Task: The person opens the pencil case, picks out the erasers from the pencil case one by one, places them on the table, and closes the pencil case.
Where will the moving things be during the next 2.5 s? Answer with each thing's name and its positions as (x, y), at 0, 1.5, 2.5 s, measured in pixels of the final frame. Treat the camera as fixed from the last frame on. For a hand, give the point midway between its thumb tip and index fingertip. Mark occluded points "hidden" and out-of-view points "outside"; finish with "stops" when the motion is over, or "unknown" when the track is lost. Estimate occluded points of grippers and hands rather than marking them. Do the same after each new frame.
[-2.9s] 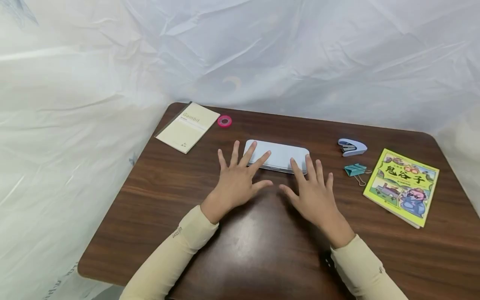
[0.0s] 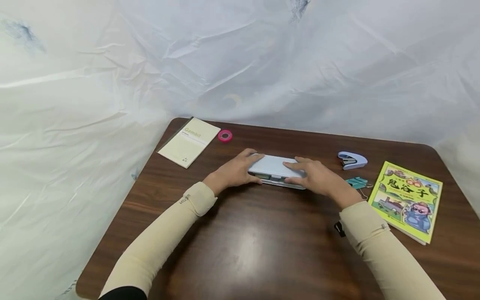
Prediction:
left hand: (265, 169) (253, 167) (252, 167)
right hand: (286, 172) (314, 147) (307, 154)

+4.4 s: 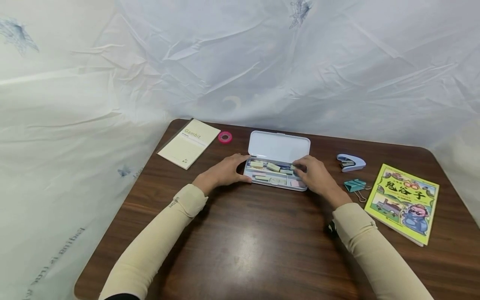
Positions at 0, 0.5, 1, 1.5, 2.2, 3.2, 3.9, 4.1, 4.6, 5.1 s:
pale yellow eraser: (295, 168) (311, 165) (315, 167) (315, 167) hidden (317, 168) stops
pale yellow eraser: (273, 167) (273, 167) (273, 167) (273, 167) (273, 167) (272, 167) (292, 161) (310, 161) (330, 169) (331, 171)
right hand: (295, 168) (313, 166) (317, 167) (316, 166) (305, 163) (274, 168) (295, 163) (315, 162) (335, 168) (336, 170)

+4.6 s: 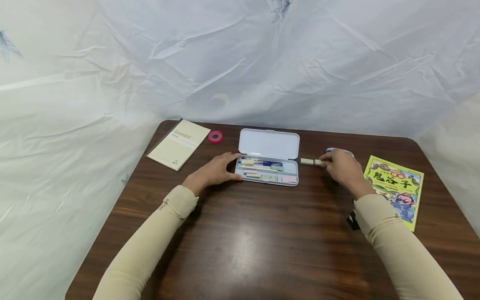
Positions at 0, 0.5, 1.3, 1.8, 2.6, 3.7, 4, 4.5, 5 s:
light blue eraser: (277, 168) (277, 168) (277, 168) (277, 168) (277, 168) (282, 166) (295, 162) (308, 170) (308, 171)
right hand: (324, 161) (326, 163) (326, 163) (305, 160) (285, 166) (289, 166) (303, 164) (316, 171) (315, 173)

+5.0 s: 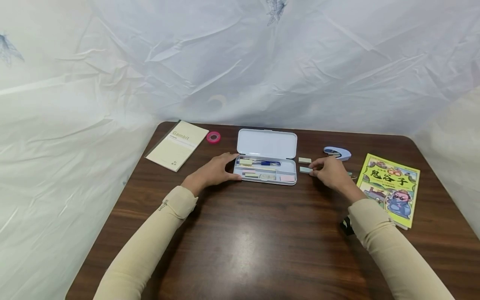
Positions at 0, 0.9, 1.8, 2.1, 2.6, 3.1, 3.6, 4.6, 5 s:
pale yellow eraser: (245, 163) (245, 163) (245, 163) (246, 162) (246, 162) (275, 160) (309, 163) (319, 170) (319, 170)
right hand: (313, 172) (303, 163) (252, 162) (249, 162) (248, 162) (279, 161) (314, 163) (324, 170) (324, 169)

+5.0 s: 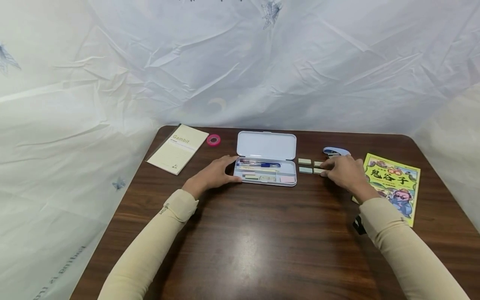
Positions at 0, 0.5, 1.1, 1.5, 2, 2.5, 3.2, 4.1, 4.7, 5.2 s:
pale yellow-green eraser: (251, 177) (251, 177) (251, 177) (251, 176) (251, 175) (281, 172) (307, 176) stops
right hand: (324, 169) (295, 167) (258, 175) (257, 176) (257, 176) (288, 170) (316, 178) (313, 185) (310, 180) (265, 173)

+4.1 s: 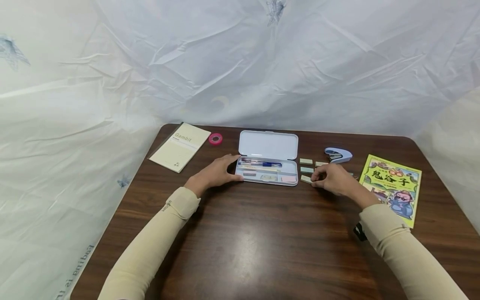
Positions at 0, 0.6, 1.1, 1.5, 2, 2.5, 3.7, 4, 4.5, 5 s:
pink eraser: (250, 174) (250, 174) (250, 174) (250, 174) (250, 173) (257, 168) (324, 176) (323, 179) (321, 181) (321, 182)
right hand: (314, 185) (311, 180) (267, 172) (254, 173) (253, 173) (263, 169) (331, 178) (330, 182) (329, 187) (329, 187)

